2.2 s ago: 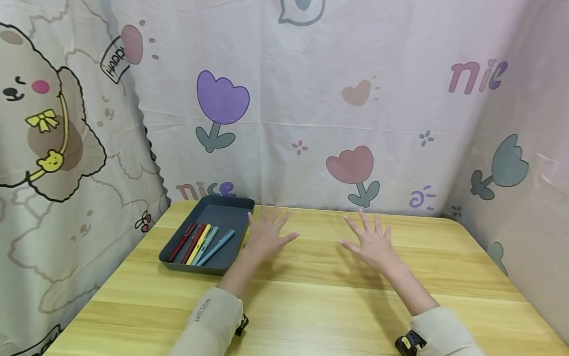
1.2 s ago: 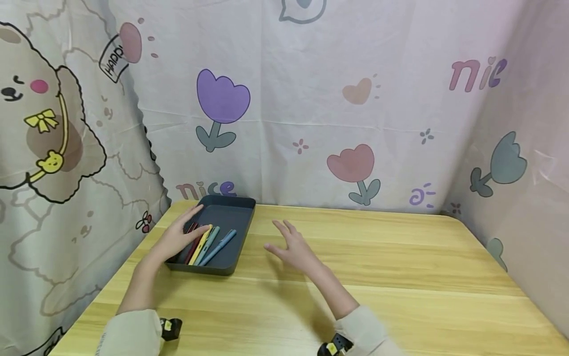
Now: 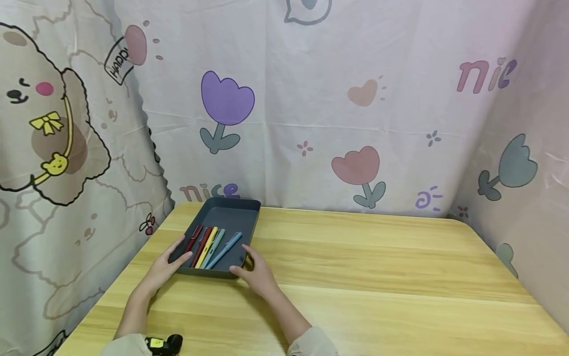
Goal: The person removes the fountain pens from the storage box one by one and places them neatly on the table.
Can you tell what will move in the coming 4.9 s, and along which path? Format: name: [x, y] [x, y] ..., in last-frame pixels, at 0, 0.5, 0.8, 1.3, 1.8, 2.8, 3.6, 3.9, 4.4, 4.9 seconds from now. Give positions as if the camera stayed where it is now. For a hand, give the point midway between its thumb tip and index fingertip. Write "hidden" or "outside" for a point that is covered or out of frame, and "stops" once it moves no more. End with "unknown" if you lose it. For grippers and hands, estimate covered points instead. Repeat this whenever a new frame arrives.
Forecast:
dark gray storage tray: [220, 236] [224, 237] [231, 239] [238, 241] [250, 243] [272, 245] [280, 247] stops
right hand: [230, 258] [239, 259] [245, 260] [255, 262] [267, 265] [291, 269] [301, 272] [306, 274] stops

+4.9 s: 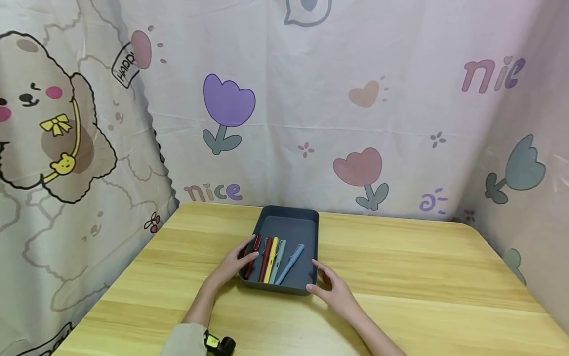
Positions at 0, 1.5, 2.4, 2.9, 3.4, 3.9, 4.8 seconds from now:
right hand: [305, 276] [285, 257] [275, 262] [276, 261] [277, 261] [277, 262] [280, 256]

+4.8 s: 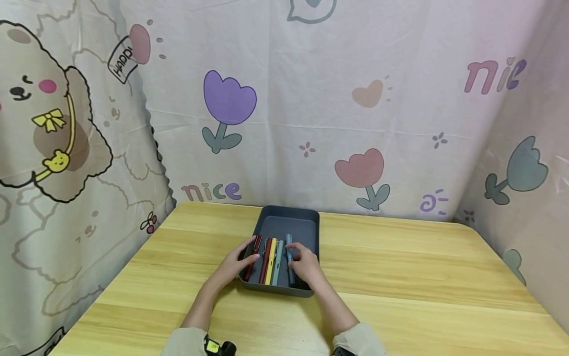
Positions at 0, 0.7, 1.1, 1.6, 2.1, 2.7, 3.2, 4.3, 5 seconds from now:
blue fountain pen: [290, 259] [290, 258] [289, 257] [289, 255] [295, 249] [309, 249] [323, 251] [331, 263] [331, 266]
right hand: [281, 258] [281, 258] [280, 259] [280, 257] [285, 252] [299, 251] [314, 254] [324, 266] [324, 267]

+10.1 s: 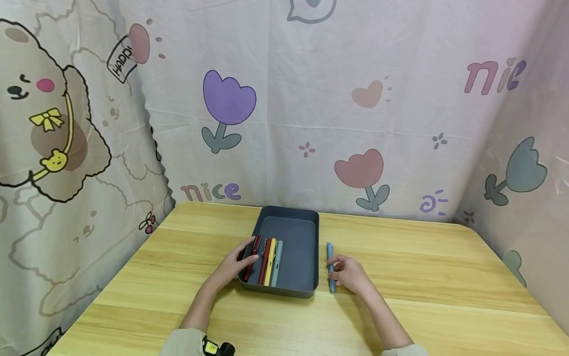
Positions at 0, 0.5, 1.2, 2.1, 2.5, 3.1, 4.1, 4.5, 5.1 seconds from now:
right hand: [323, 273] [323, 273] [327, 268] [289, 258] [272, 263] [266, 269] [266, 273] stops

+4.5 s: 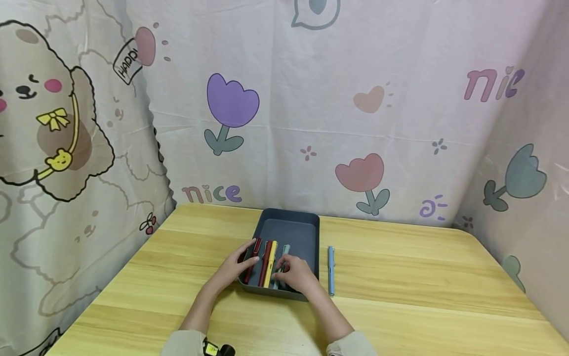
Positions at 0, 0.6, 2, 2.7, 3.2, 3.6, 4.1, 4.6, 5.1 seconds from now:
pale green fountain pen: [281, 265] [282, 265] [284, 264] [284, 264] [284, 263] [285, 259] [287, 253] [298, 254] [313, 255]
right hand: [268, 276] [270, 275] [275, 268] [272, 270] [272, 269] [272, 265] [276, 259] [287, 260] [303, 260]

